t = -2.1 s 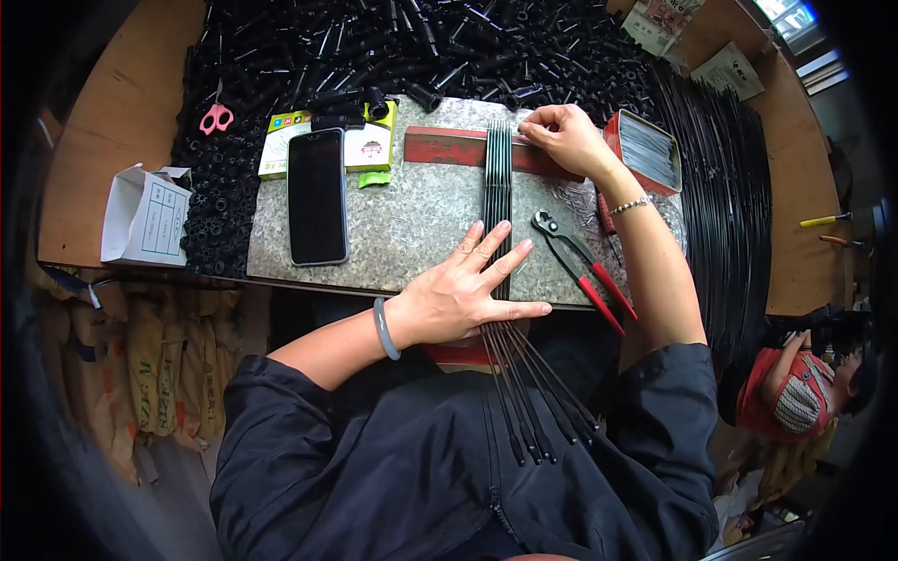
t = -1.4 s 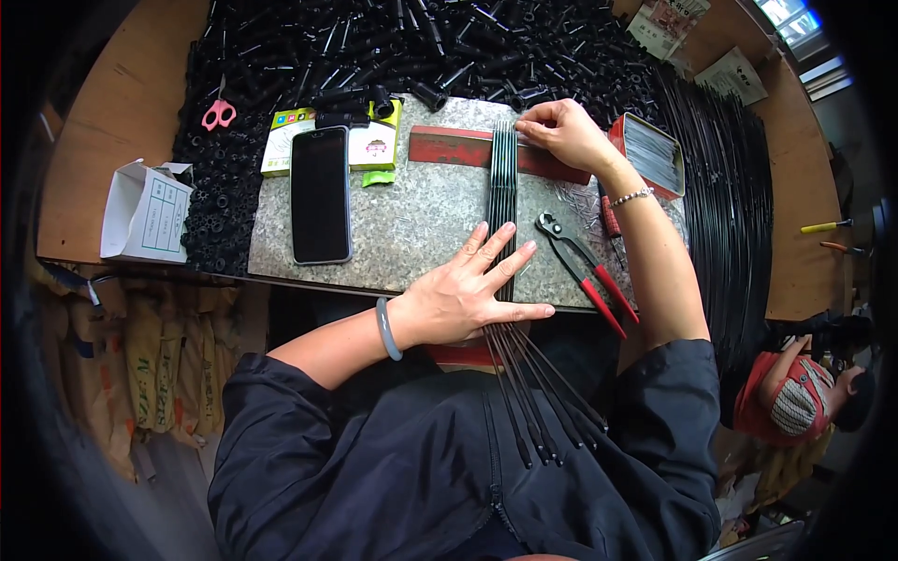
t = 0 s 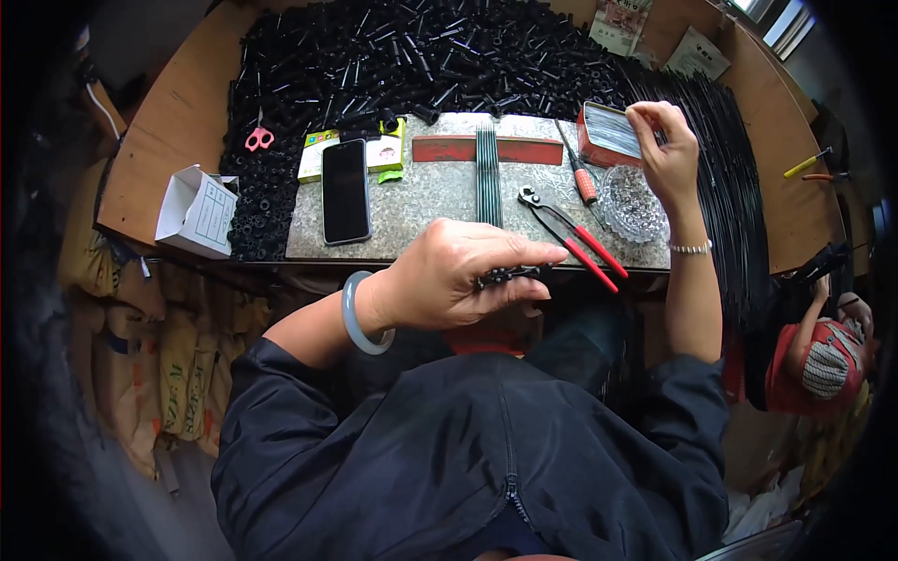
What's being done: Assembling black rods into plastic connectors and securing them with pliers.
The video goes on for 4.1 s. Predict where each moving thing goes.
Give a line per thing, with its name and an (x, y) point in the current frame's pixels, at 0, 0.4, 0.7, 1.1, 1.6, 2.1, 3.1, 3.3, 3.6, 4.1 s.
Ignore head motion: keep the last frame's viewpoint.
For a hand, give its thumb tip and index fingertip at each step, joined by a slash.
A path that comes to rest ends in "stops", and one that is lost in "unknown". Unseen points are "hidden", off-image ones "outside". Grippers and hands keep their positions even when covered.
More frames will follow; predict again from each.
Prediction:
bundle of black rods: (490, 217) (492, 231) (491, 232) (491, 231) (495, 231) (493, 230) (492, 225) (489, 225) (492, 229) (615, 355)
thin silver wire: (633, 112) (574, 302) (561, 305) (562, 294) (562, 293) (553, 292) (512, 306) (525, 293) (521, 278) (442, 333)
left hand: (533, 309)/(555, 250) (523, 306)/(548, 257) (519, 308)/(541, 262) (523, 298)/(535, 274) (523, 298)/(535, 277) (528, 300)/(537, 278) (531, 320)/(537, 282) (529, 319)/(537, 277) (471, 262)/(514, 194) (520, 328)/(520, 309)
right hand: (633, 116)/(634, 113) (584, 307)/(585, 290) (577, 313)/(584, 295) (585, 299)/(588, 287) (586, 300)/(590, 288) (578, 295)/(577, 285) (545, 317)/(540, 299) (549, 356)/(584, 268) (475, 312)/(489, 259) (743, 367)/(709, 373)

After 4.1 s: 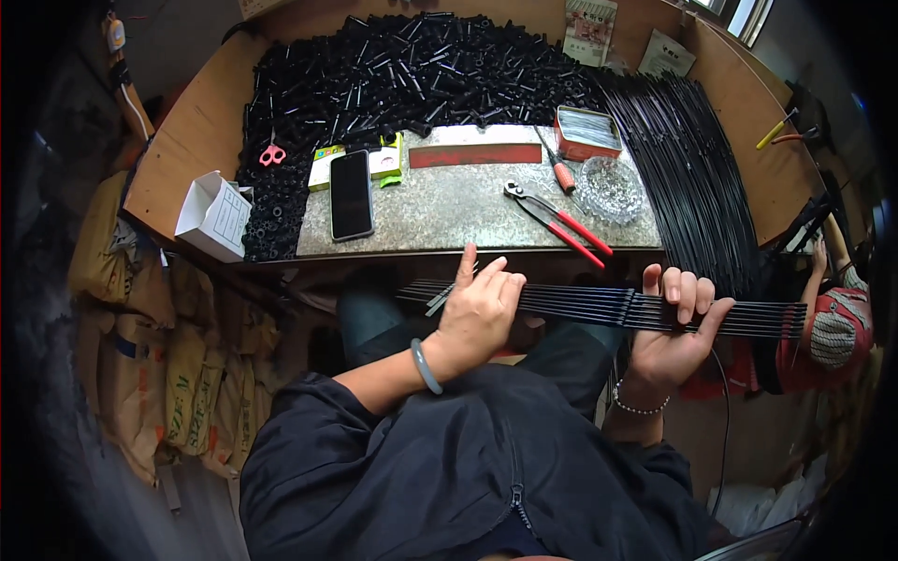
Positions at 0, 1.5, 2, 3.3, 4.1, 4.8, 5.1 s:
bundle of black rods: (603, 306) (505, 345) (505, 374) (506, 385) (509, 415) stops
thin silver wire: hidden (505, 261) (510, 253) (525, 261) (511, 286) stops
thin silver wire: (441, 296) (518, 270) (522, 262) (536, 271) (513, 294) stops
slim black plastic connector: hidden hidden hidden hidden (456, 266) (480, 266) (490, 270)
large black plastic connector: hidden hidden hidden hidden (432, 264) (450, 263) (447, 269)
left hand: (514, 296)/(512, 280) (492, 425)/(564, 345) (499, 130)/(495, 113) (502, 132)/(494, 142) (457, 270)/(472, 273) (479, 266)/(491, 271) (484, 274)/(493, 276)
right hand: (732, 299)/(697, 308) (507, 282)/(483, 296) (510, 274)/(488, 291) (525, 282)/(501, 294) (503, 316)/(494, 316) (500, 312)/(485, 315) (498, 311)/(482, 313)

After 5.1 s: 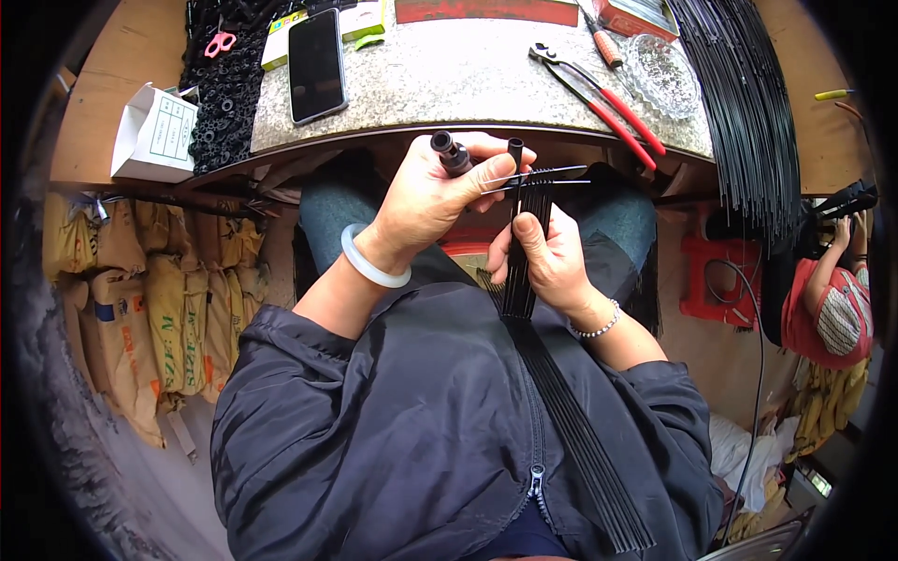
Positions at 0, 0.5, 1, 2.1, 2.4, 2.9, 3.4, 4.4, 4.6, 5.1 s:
thin silver wire: (537, 182) (543, 182) (550, 180) (546, 177) (536, 175) (543, 170) (545, 174) (548, 173) stops
slim black plastic connector: (515, 156) (514, 157) (517, 163) (515, 158) (515, 165) (519, 152) (516, 187) (517, 198) (517, 200) (522, 205)
large black plastic connector: (450, 153) (430, 166) (453, 168) (459, 158) (455, 161) (442, 201) (509, 110) (520, 120) (516, 122) (527, 127)
left hand: (507, 163)/(519, 164) (478, 171)/(509, 146) (513, 190)/(523, 157) (504, 182)/(510, 171) (502, 186)/(510, 184) (499, 195)/(485, 170) (506, 88)/(535, 102) (519, 124)/(543, 129) (514, 140)/(534, 147) (529, 153)/(543, 153)
right hand: (524, 215)/(497, 212) (523, 210)/(498, 193) (538, 205)/(503, 212) (544, 204)/(490, 220) (547, 198)/(478, 235) (544, 188)/(505, 246) (539, 192)/(501, 246) (542, 192)/(503, 244) (542, 194)/(503, 247) (550, 194)/(512, 250)

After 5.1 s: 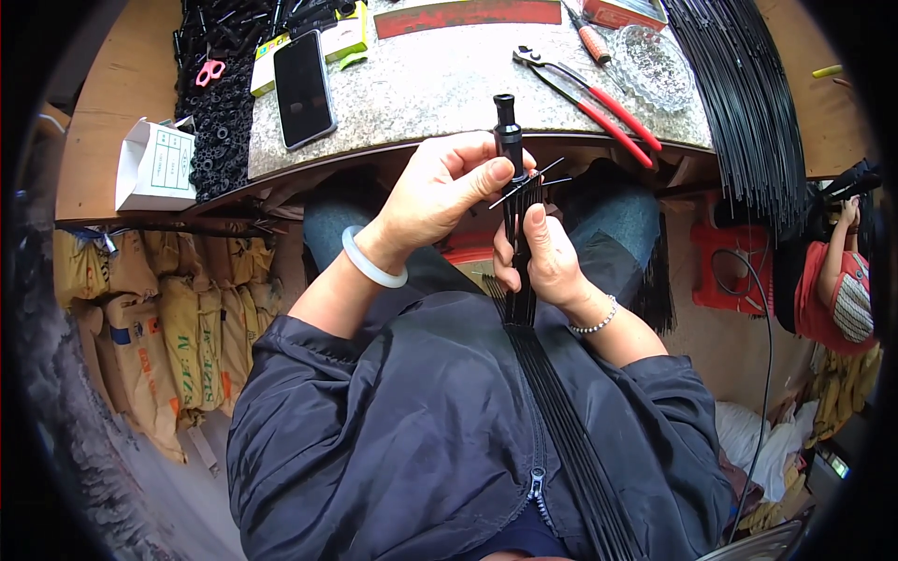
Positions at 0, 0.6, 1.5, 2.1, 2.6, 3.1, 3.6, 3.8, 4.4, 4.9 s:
bundle of black rods: (533, 360) (532, 361) (538, 301) (502, 151) (476, 146) (453, 150) (457, 151) (444, 143) (438, 140) (435, 136)
thin silver wire: (526, 182) (533, 182) (533, 139) (532, 103) (549, 137) (523, 135) (509, 129) (500, 132) (484, 130) (485, 124)
thin silver wire: (544, 182) (548, 184) hidden hidden (561, 156) (548, 147) hidden hidden hidden hidden
large black plastic connector: (509, 139) (515, 143) (566, 220) (491, 60) (513, 79) (483, 73) (480, 74) (469, 69) (453, 86) (446, 79)
left hand: (512, 166)/(529, 163) (524, 223)/(522, 150) (538, 282)/(549, 243) (441, 99)/(505, 80) (520, 142)/(500, 97) (475, 132)/(466, 97) (494, 129)/(476, 96) (486, 128)/(463, 93) (478, 137)/(465, 93) (455, 138)/(472, 92)
right hand: (540, 204)/(508, 261) (543, 211)/(508, 261) (560, 268)/(505, 272) (518, 140)/(477, 193) (504, 155)/(487, 170) (502, 157)/(485, 154) (489, 151)/(487, 133) (490, 159)/(490, 140) (477, 167)/(486, 148) (479, 148)/(482, 135)

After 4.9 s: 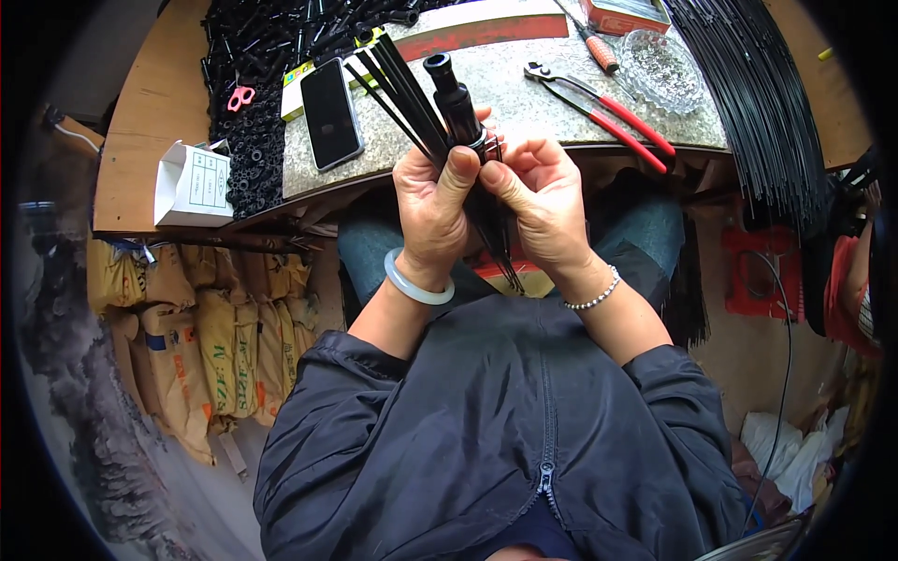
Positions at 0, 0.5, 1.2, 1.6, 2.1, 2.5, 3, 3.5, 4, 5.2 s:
bundle of black rods: (449, 157) (450, 157) (449, 158) (411, 136) (392, 157) (396, 148) (384, 151) (336, 163) (376, 141) (361, 173)
thin silver wire: (494, 143) (495, 146) (491, 147) (439, 147) (461, 175) (461, 155) (456, 168) (395, 169) (418, 129) (425, 184)
large black plastic connector: (455, 104) (460, 109) (455, 117) (394, 94) (410, 128) (408, 110) (394, 126) (324, 139) (373, 99) (368, 135)
red-handled pliers: (600, 111) (600, 111) (600, 111) (600, 111) (600, 111) (600, 111) (600, 111) (585, 100) (545, 168) (523, 260)
left hand: (464, 158)/(479, 114) (470, 169)/(478, 115) (436, 172)/(494, 126) (485, 158)/(509, 118) (482, 166)/(492, 130) (487, 126)/(496, 120) (478, 137)/(487, 108) (418, 131)/(431, 96) (434, 115)/(436, 86) (449, 152)/(453, 111)
right hand: (491, 165)/(494, 153) (504, 174)/(500, 165) (486, 170)/(476, 156) (458, 243)/(466, 216) (458, 203)/(487, 141) (481, 183)/(497, 174) (487, 164)/(494, 183) (616, 126)/(627, 123) (594, 210)/(596, 174) (584, 404)/(542, 323)

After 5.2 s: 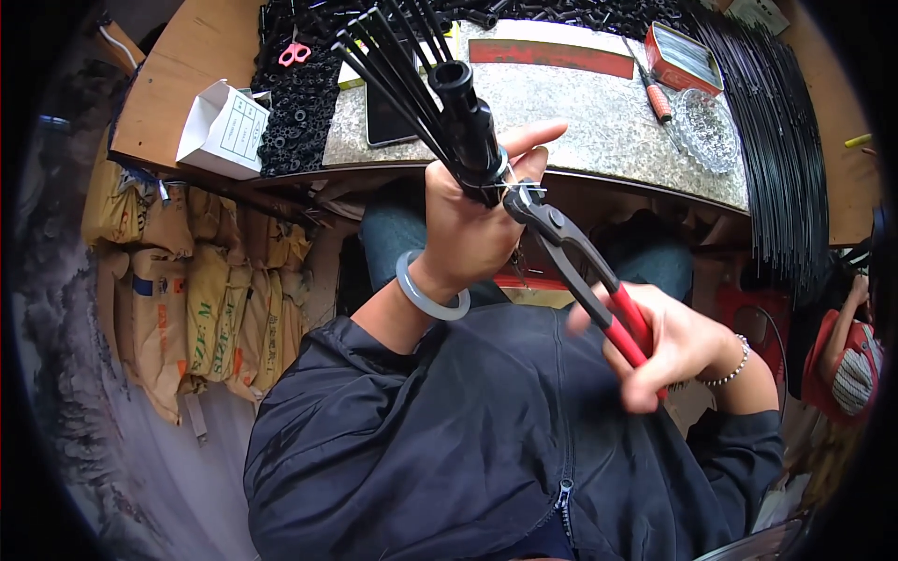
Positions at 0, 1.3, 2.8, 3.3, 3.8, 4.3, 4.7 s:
bundle of black rods: (452, 157) (466, 155) (522, 164) (479, 134) (479, 154) stops
thin silver wire: (514, 184) (517, 172) (572, 185) (523, 138) (526, 170) (530, 184) (527, 177)
large black plastic connector: (469, 122) (498, 130) (555, 147) (500, 96) (507, 122) (515, 139) (510, 132)
red-handled pliers: (582, 273) (603, 214) (625, 118) (632, 192) (601, 263) (595, 263) (598, 243)
left hand: (543, 161)/(554, 125) (534, 150)/(545, 118) (586, 179)/(596, 160) (537, 136)/(551, 111) (556, 164)/(561, 121) (563, 170)/(579, 131) (562, 171)/(576, 136)
right hand: (615, 412)/(581, 335) (631, 264)/(656, 246) (577, 212)/(600, 187) (666, 233)/(684, 211) (630, 405)/(616, 334) (599, 358)/(594, 274) (608, 305)/(618, 232)

